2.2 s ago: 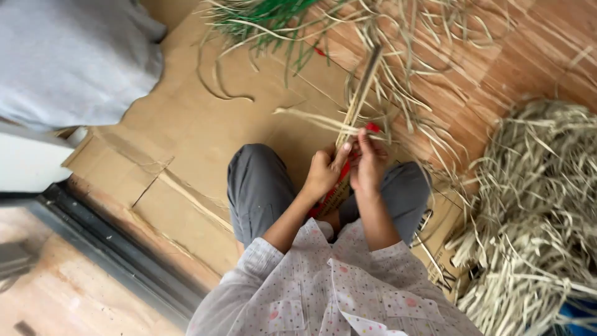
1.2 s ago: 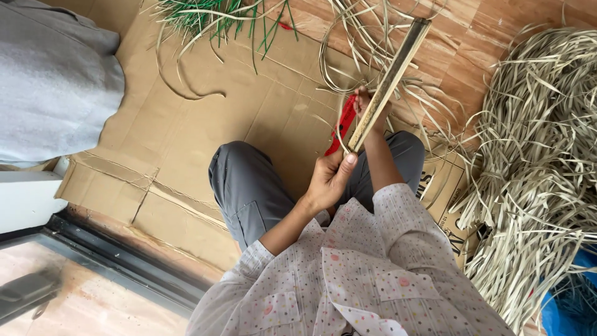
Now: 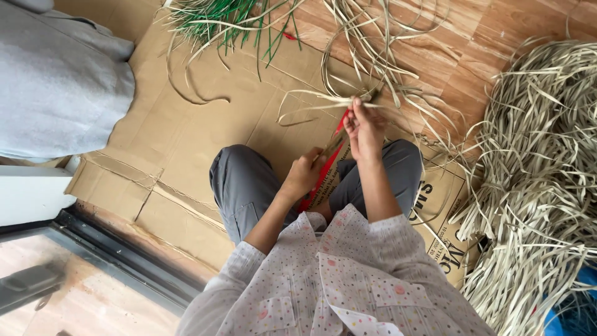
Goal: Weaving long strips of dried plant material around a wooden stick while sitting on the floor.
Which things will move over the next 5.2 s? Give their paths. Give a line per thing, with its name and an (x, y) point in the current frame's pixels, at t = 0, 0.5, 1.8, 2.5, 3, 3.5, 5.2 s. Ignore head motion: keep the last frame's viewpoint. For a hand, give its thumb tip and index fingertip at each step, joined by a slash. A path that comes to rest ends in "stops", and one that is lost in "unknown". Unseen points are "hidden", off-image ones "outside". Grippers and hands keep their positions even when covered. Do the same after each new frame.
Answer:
flat wooden stick: (340, 131) (334, 85) (326, 93) (321, 90) (291, 138) (348, 94) (261, 82)
long dried plant strip: (340, 101) (335, 137) (330, 145) (357, 136) (446, 107) (350, 146) (353, 127)
left hand: (323, 158)/(325, 156) (328, 130)/(329, 156) (323, 148)/(316, 166) (302, 147)/(305, 178) (277, 188)/(274, 188) (336, 137)/(330, 161) (253, 169)/(258, 195)
right hand: (358, 99)/(354, 100) (332, 132)/(331, 133) (327, 140)/(323, 145) (351, 126)/(347, 130) (456, 117)/(456, 114) (341, 140)/(339, 139) (408, 103)/(409, 108)

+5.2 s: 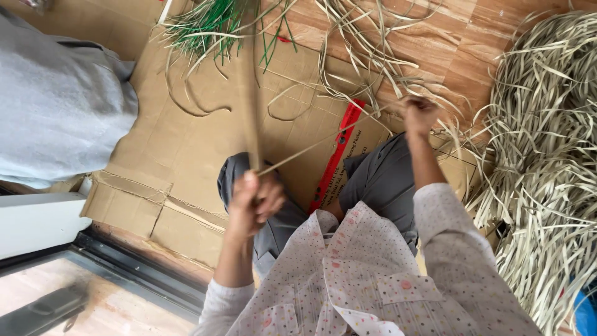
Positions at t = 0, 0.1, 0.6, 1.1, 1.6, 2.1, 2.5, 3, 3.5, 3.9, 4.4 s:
flat wooden stick: (249, 89) (140, 107) (346, 100) (252, 68) (346, 77) (357, 79) (318, 90) (323, 89) (326, 89) (347, 84) (117, 110)
long dried plant strip: (350, 126) (458, 100) (354, 132) (350, 122) (330, 133) (362, 109) (352, 123) (431, 104) (334, 125) (339, 139) (315, 138)
left hand: (247, 176)/(254, 201) (203, 186)/(224, 205) (331, 146)/(329, 163) (272, 119)/(282, 145) (338, 131)/(344, 153) (333, 143)/(332, 177) (293, 159)/(297, 202) (196, 207)/(204, 225) (329, 136)/(325, 144) (332, 140)/(333, 161) (137, 168)/(164, 187)
right hand: (407, 97)/(408, 102) (437, 92)/(438, 95) (342, 127)/(341, 131) (379, 123)/(376, 122) (342, 129)/(339, 132) (348, 106)/(348, 109) (378, 90)/(375, 96) (443, 106)/(436, 111) (336, 121)/(335, 123) (349, 125)/(347, 129) (428, 112)/(427, 115)

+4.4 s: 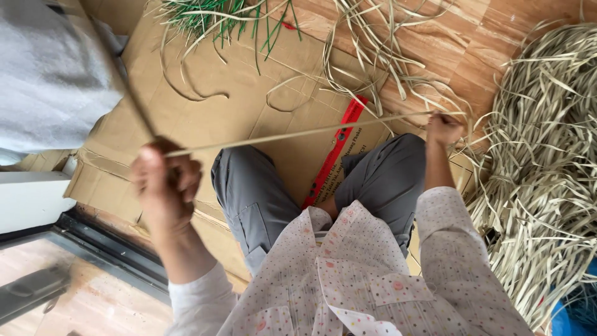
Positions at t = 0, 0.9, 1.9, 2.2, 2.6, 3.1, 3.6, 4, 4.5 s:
flat wooden stick: (121, 84) (256, 121) (291, 160) (295, 145) (329, 72) (394, 75) (300, 73) (347, 130) (353, 84)
long dried plant strip: (322, 130) (306, 70) (322, 116) (300, 102) (307, 119) (339, 135) (355, 127) (368, 102) (333, 124)
left hand: (140, 148)/(166, 171) (253, 164)/(246, 170) (279, 186)/(274, 197) (286, 169)/(282, 181) (320, 121)/(319, 138) (360, 142)/(353, 167) (278, 137)/(289, 172) (335, 149)/(333, 168) (347, 126)/(349, 148)
right hand: (437, 111)/(435, 114) (311, 88)/(312, 68) (338, 120)/(340, 117) (313, 106)/(314, 107) (323, 112)/(318, 122) (361, 97)/(361, 115) (420, 81)/(415, 95) (388, 91)/(388, 104) (349, 112)/(345, 131)

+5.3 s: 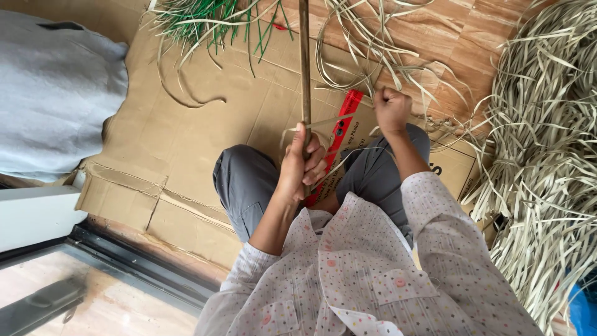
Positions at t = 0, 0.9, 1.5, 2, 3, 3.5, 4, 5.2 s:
flat wooden stick: (305, 65) (241, 61) (339, 72) (366, 82) (325, 98) (344, 82) (238, 73) (86, 75)
long dried plant strip: (340, 118) (358, 124) (311, 123) (324, 137) (324, 130) (320, 142) (312, 125) (318, 129)
left hand: (297, 123)/(306, 151) (246, 123)/(260, 148) (329, 130)/(326, 152) (342, 145)/(339, 171) (325, 139)/(323, 153) (327, 144)/(329, 173) (266, 150)/(268, 167) (113, 98)/(114, 110)
right hand: (381, 89)/(378, 106) (457, 109)/(460, 121) (330, 110)/(326, 135) (354, 112)/(351, 130) (329, 122)/(328, 144) (337, 113)/(336, 134) (335, 109)/(344, 106) (424, 122)/(430, 114)

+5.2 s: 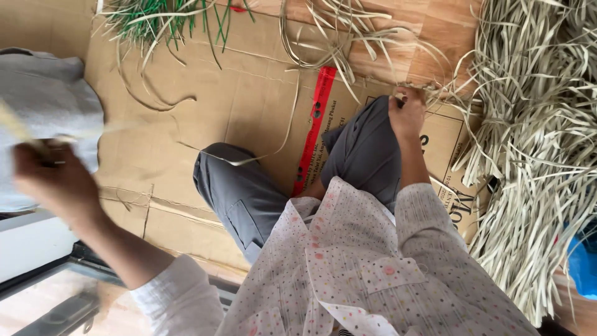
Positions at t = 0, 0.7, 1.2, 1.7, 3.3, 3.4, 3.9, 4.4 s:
flat wooden stick: (17, 126) (259, 95) (250, 89) (266, 137) hidden hidden (279, 92) (266, 60)
long dried plant strip: (289, 126) (217, 156) (242, 130) (286, 133) (223, 83) (234, 35) (300, 96) (247, 109)
left hand: (55, 143)/(59, 156) (265, 149)/(257, 147) (271, 149)/(261, 146) (249, 184)/(236, 178) (21, 66)/(0, 86) (79, 74)/(65, 90) (280, 142)/(266, 143) (277, 109)/(276, 122)
right hand: (394, 98)/(399, 90) (338, 98)/(351, 96) (272, 184)/(258, 157) (348, 54)/(327, 55) (310, 122)/(315, 136) (321, 111)/(324, 124) (300, 118)/(297, 123) (304, 129)/(302, 136)

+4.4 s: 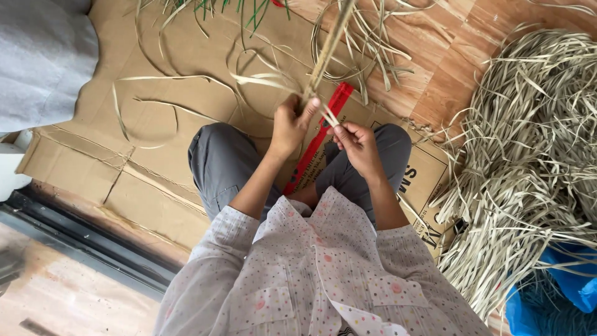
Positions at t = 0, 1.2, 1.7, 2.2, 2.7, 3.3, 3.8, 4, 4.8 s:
flat wooden stick: (328, 49) (363, 75) (335, 58) (333, 73) (351, 69) (347, 82) (357, 84) (362, 79) (294, 59)
long dried plant strip: (289, 88) (291, 122) (289, 119) (276, 101) (287, 100) (281, 107) (291, 122) (298, 121) (316, 130)
left hand: (322, 99)/(312, 110) (339, 127)/(332, 153) (313, 120)/(315, 155) (323, 126)/(312, 146) (329, 126)/(322, 144) (328, 135)/(322, 155) (329, 139)/(325, 168) (330, 139)/(329, 169) (273, 123)/(280, 157)
right hand: (336, 126)/(330, 133) (353, 101)/(338, 122) (394, 95)/(377, 119) (328, 107)/(318, 123) (343, 101)/(329, 128) (336, 112)/(329, 134) (361, 103)/(352, 132) (382, 100)/(371, 127) (412, 98)/(405, 117)

